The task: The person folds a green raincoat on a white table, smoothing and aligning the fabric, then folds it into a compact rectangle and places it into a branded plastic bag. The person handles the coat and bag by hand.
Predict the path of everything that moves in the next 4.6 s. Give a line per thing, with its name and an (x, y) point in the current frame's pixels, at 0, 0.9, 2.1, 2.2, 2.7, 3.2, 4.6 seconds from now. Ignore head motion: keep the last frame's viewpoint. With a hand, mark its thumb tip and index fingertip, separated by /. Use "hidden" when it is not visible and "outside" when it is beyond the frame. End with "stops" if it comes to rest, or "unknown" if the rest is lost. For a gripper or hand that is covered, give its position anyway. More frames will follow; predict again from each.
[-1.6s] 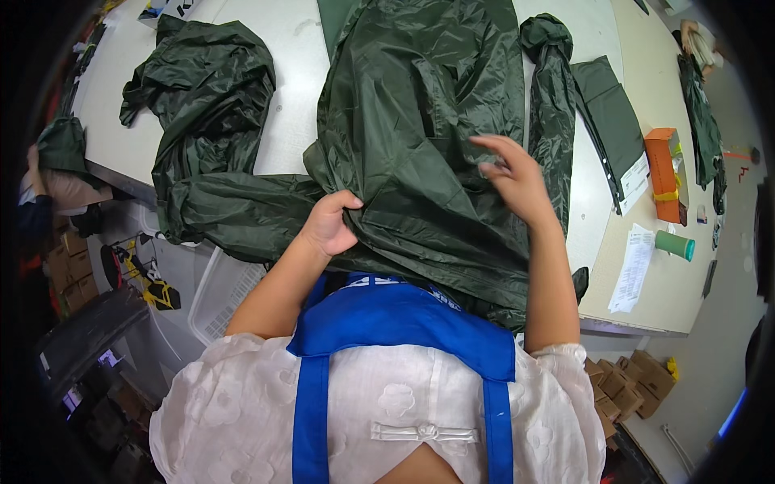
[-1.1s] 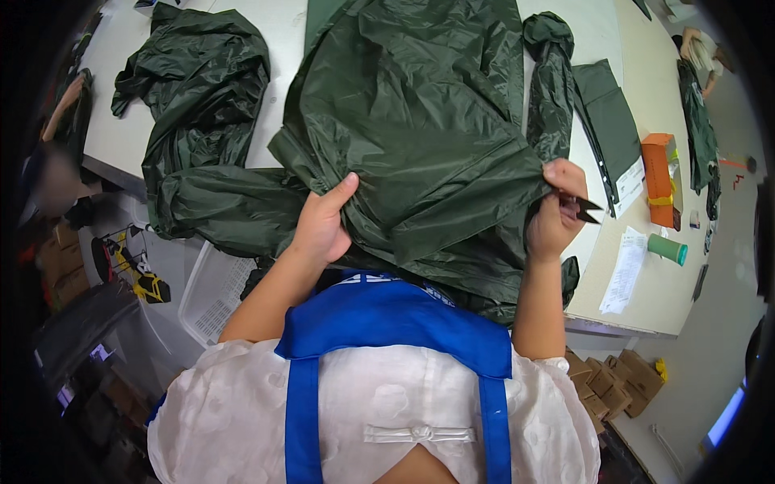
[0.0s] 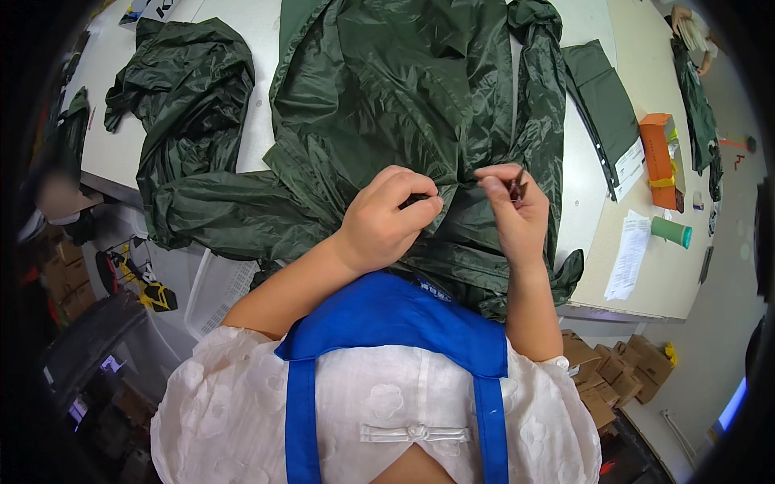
dark green raincoat: (406, 145) (409, 144) (399, 101) (397, 99) (386, 115) (403, 150) (386, 186)
small thread snips: (517, 188) (476, 189) hidden hidden hidden hidden (552, 298)
left hand: (416, 210)/(436, 202) (405, 200)/(420, 193) (426, 220)/(433, 204) (427, 220)/(433, 203) (448, 138)/(439, 89) (448, 262)/(471, 162) (433, 320)/(469, 255)
right hand: (485, 180)/(483, 180) (465, 198)/(472, 178) (517, 106)/(520, 102) (526, 105)/(527, 107) (484, 274)/(467, 266) (575, 213)/(552, 177) (518, 281)/(521, 297)

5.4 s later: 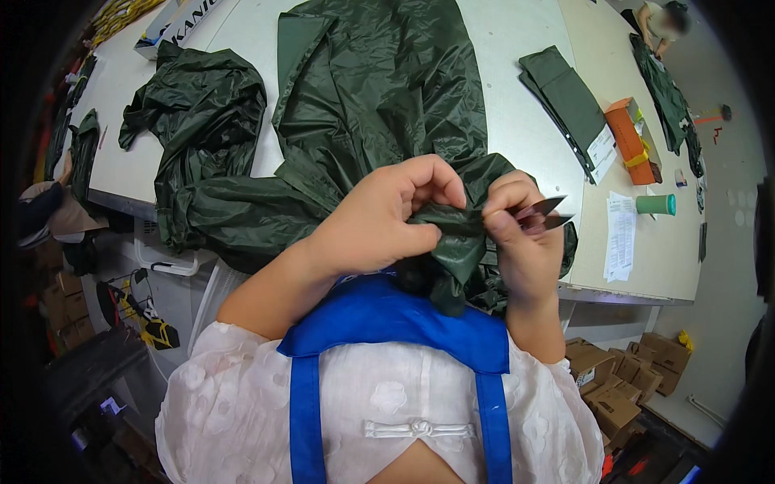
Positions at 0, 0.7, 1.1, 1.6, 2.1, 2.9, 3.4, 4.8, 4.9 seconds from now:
dark green raincoat: (387, 139) (391, 143) (389, 143) (392, 140) (390, 129) (389, 137) (385, 155) (447, 128) (437, 129)
small thread snips: (539, 215) (493, 227) (484, 229) (544, 212) (506, 222) (569, 162) hidden (580, 71) (569, 75)
left hand: (439, 238)/(458, 197) (439, 238)/(458, 202) (442, 243)/(462, 210) (431, 238)/(448, 199) (430, 204)/(437, 192) (445, 229)/(471, 202) (307, 152)/(273, 144) (366, 244)/(359, 217) (368, 231)/(355, 209)
right hand: (483, 221)/(486, 218) (487, 244)/(505, 216) (479, 244)/(496, 224) (518, 219)/(532, 199) (471, 239)/(493, 217) (519, 153)/(529, 150) (567, 151)/(563, 137) (547, 50)/(548, 56) (510, 68)/(514, 76)

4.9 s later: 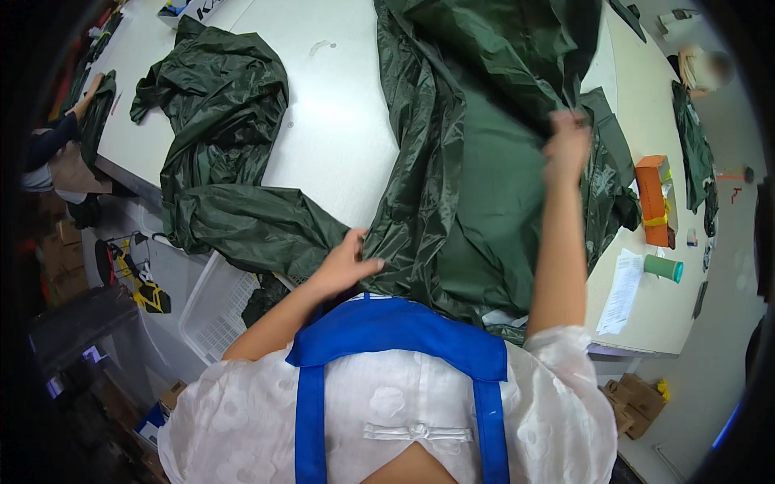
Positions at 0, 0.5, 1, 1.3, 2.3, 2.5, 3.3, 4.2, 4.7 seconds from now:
dark green raincoat: (472, 169) (456, 181) (451, 163) (437, 184) (440, 179) (441, 180) (449, 204) (459, 198) (448, 187)
small thread snips: (621, 142) (545, 163) (445, 194) (464, 291) (421, 236) (415, 235) (503, 224) (508, 235) (530, 254)
left hand: (379, 261)/(369, 232) (364, 191)/(366, 181) (371, 233)/(376, 182) (374, 238)/(378, 197) (376, 268)/(387, 273) (376, 270)/(385, 275) (331, 268)/(326, 273) (387, 257)/(404, 199) (321, 91)/(323, 45)
right hand: (563, 119)/(564, 126) (529, 181)/(533, 184) (433, 202)/(434, 182) (460, 260)/(457, 252) (414, 249)/(427, 223) (410, 249)/(420, 221) (502, 222)/(500, 218) (467, 250)/(474, 226) (499, 174)/(508, 153)

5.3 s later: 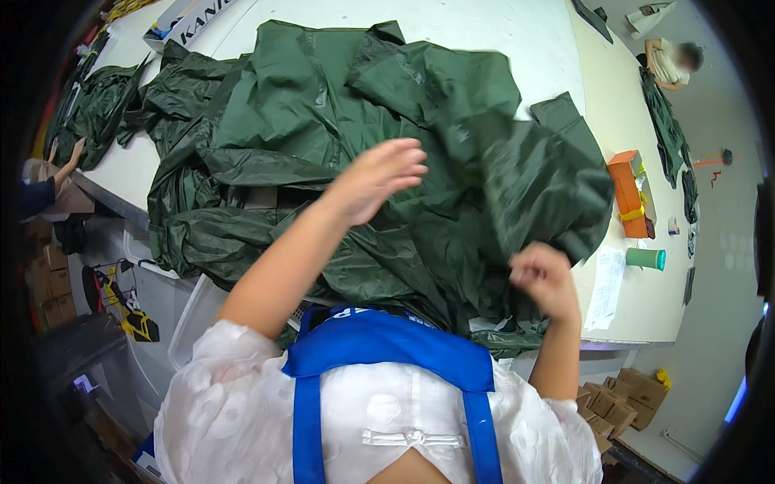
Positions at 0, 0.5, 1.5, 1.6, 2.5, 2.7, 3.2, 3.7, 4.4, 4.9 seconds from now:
dark green raincoat: (418, 200) (360, 178) (324, 197) (322, 199) (364, 183) (336, 199) (315, 210) (322, 207) (290, 250) (294, 238)
small thread snips: (528, 273) (476, 219) (425, 209) (420, 207) hidden hidden (340, 199) (347, 187) (341, 219) (333, 258)
left hand: (408, 150)/(414, 142) (415, 226)/(409, 175) (383, 248)/(382, 231) (389, 250)/(381, 228) (233, 139)/(234, 130) (210, 151)/(200, 126) (211, 207)/(197, 188) (254, 223)/(231, 201) (255, 251)/(224, 227) (279, 268)/(271, 262)
right hand: (517, 277)/(514, 264) (464, 235)/(446, 197) (401, 231)/(398, 217) (397, 231)/(393, 208) (680, 149)/(679, 140) (562, 155)/(548, 139) (342, 206)/(342, 197) (348, 194)/(349, 188) (383, 266)/(376, 261) (321, 275)/(328, 268)

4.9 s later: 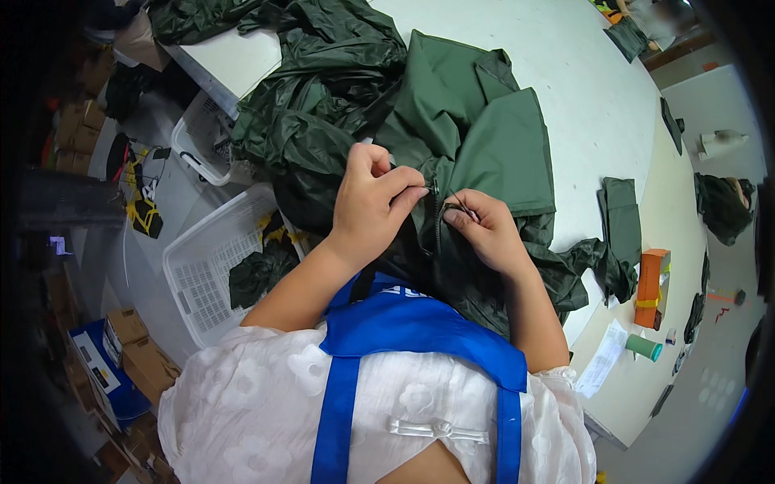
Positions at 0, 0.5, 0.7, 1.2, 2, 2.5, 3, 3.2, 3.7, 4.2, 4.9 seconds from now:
dark green raincoat: (442, 175) (476, 164) (484, 161) (528, 226) (534, 183) (536, 201) (520, 206) (525, 217) (508, 199) (510, 204) (538, 230)
small thread snips: (463, 208) (512, 223) (520, 221) (550, 230) (575, 238) hidden hidden hidden (512, 315) (491, 151) (614, 331)
left hand: (414, 194)/(416, 183) (472, 210)/(478, 205) (480, 225)/(490, 218) (485, 216)/(473, 195) (506, 27)/(515, 11) (390, 67)/(414, 47) (356, 85)/(378, 64) (370, 98)/(391, 74) (393, 114)/(423, 84) (476, 126)/(481, 100) outside
right hand: (446, 218)/(450, 216) (496, 226)/(507, 228) (509, 222)/(520, 224) (591, 242)/(604, 232) (570, 238)/(586, 225) (554, 342)/(557, 333) (581, 322)/(578, 323) (600, 357)/(599, 360) (516, 314)/(517, 310) (479, 152)/(479, 170) (602, 330)/(595, 335)

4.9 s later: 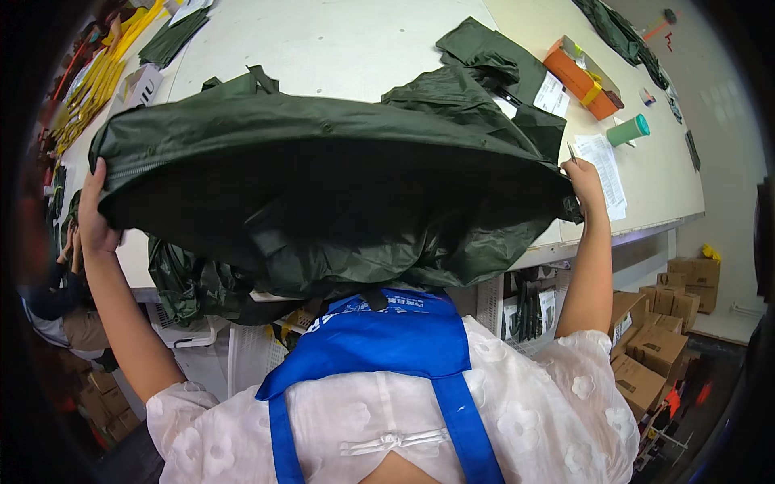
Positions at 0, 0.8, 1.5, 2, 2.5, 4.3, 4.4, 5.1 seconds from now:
dark green raincoat: (351, 181) (309, 182) (323, 177) (359, 178) (387, 172) (345, 175) (343, 176) (332, 182)
small thread snips: (572, 155) hidden hidden hidden (427, 172) (321, 236) (318, 241) (319, 273)
left hand: (105, 162)/(119, 151) (400, 201)/(399, 192) (416, 206)/(412, 206) (381, 203)/(374, 192) (330, 201)/(325, 199) (270, 255)/(264, 241) (271, 256)/(265, 244) (260, 211)/(263, 203)
right hand: (559, 165)/(558, 175) (497, 195)/(499, 192) (500, 199)/(504, 203) (530, 175)/(531, 173) (429, 178)/(428, 172) (321, 237)/(301, 226) (319, 236)/(300, 225) (321, 260)/(304, 253)

